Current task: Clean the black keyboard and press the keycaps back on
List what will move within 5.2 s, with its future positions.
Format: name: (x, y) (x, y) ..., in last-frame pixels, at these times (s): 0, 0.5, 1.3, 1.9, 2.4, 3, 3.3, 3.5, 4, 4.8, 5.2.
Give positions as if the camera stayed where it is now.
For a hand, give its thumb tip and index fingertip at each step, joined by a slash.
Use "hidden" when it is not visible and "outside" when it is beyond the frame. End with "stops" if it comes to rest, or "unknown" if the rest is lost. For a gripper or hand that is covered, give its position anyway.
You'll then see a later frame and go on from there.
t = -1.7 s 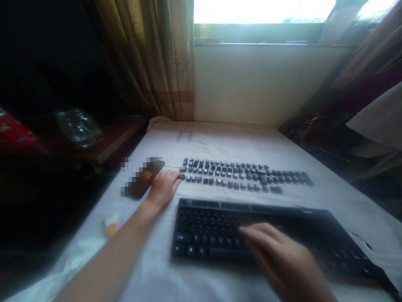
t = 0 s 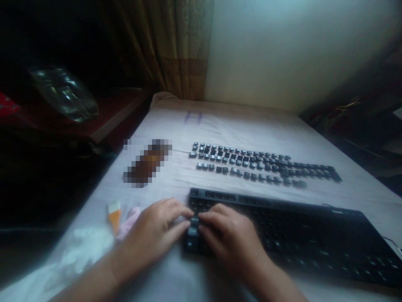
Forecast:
wide black keycap: (194, 221) (194, 221) (194, 222) (195, 222) (194, 223) (194, 224) (194, 226) (193, 229) stops
left hand: (186, 220)/(193, 219) (187, 221)/(192, 221) (186, 222)/(190, 220) (187, 221)/(191, 221) (186, 221)/(190, 222) (185, 222)/(189, 222) (186, 223)/(188, 225) (186, 225)/(187, 228) (185, 226)/(186, 228) (187, 222)/(187, 225) (194, 168)/(190, 165)
right hand: (205, 224)/(196, 222) (205, 224)/(196, 221) (207, 234)/(202, 242) (213, 224)/(201, 221) (208, 230)/(199, 230) (209, 230)/(199, 230) (209, 232)/(198, 233) (209, 237)/(199, 238) (214, 237)/(202, 237) (261, 232)/(243, 225) (257, 234)/(238, 228)

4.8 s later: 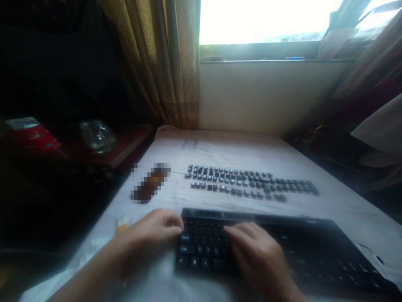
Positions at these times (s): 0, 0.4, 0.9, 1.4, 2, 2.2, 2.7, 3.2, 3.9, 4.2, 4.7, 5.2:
small black keycap: (193, 185) (193, 185) (192, 184) (194, 191) (201, 238) (199, 237) (198, 238) (197, 237) (196, 239) stops
left hand: (181, 232)/(182, 236) (189, 187)/(186, 184) (195, 185)/(193, 179) (193, 194)/(193, 191) (196, 243)/(199, 240) (195, 243)/(197, 239) (194, 241)/(198, 238) (191, 239)/(197, 238) (192, 240)/(197, 240) (192, 241)/(196, 241) (185, 227)/(190, 229) (181, 220)/(188, 214)
right hand: (238, 235)/(225, 231) (237, 239)/(222, 235) (236, 241)/(221, 235) (235, 239)/(222, 236) (208, 242)/(203, 238) (206, 240)/(200, 238) (205, 240)/(201, 242) (203, 241)/(199, 242) (206, 241)/(195, 237) (202, 243)/(198, 246) (209, 242)/(198, 241) (223, 238)/(211, 236)

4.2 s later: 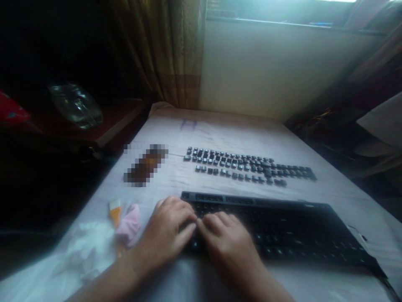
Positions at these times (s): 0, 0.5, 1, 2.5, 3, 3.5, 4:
small black keycap: (199, 169) (199, 169) (199, 169) (197, 166) (203, 188) (211, 222) (207, 218)
left hand: (191, 224)/(196, 224) (184, 211)/(190, 213) (180, 204)/(188, 197) (196, 169)/(193, 164) (198, 190)/(199, 185) (203, 227)/(211, 223) (194, 215)/(203, 215)
right hand: (202, 227)/(198, 230) (211, 226)/(199, 224) (226, 222)/(213, 220) (230, 221)/(216, 221) (231, 219)/(219, 212) (216, 225)/(210, 221) (216, 224)/(210, 221)

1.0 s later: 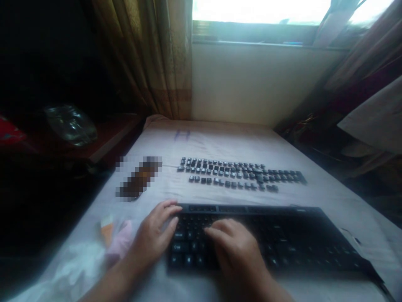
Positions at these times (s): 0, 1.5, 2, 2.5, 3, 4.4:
small black keycap: (191, 179) (191, 176) (195, 198) (203, 234) (200, 230) hidden
left hand: (173, 217)/(181, 209) (190, 179)/(187, 174) (191, 200)/(193, 196) (196, 239)/(204, 235) (186, 228)/(196, 227) (192, 251)/(199, 238)
right hand: (218, 233)/(205, 232) (222, 232)/(209, 232) (223, 229)/(211, 223) (209, 236)/(203, 232) (209, 236)/(204, 232) (205, 240)/(200, 240)

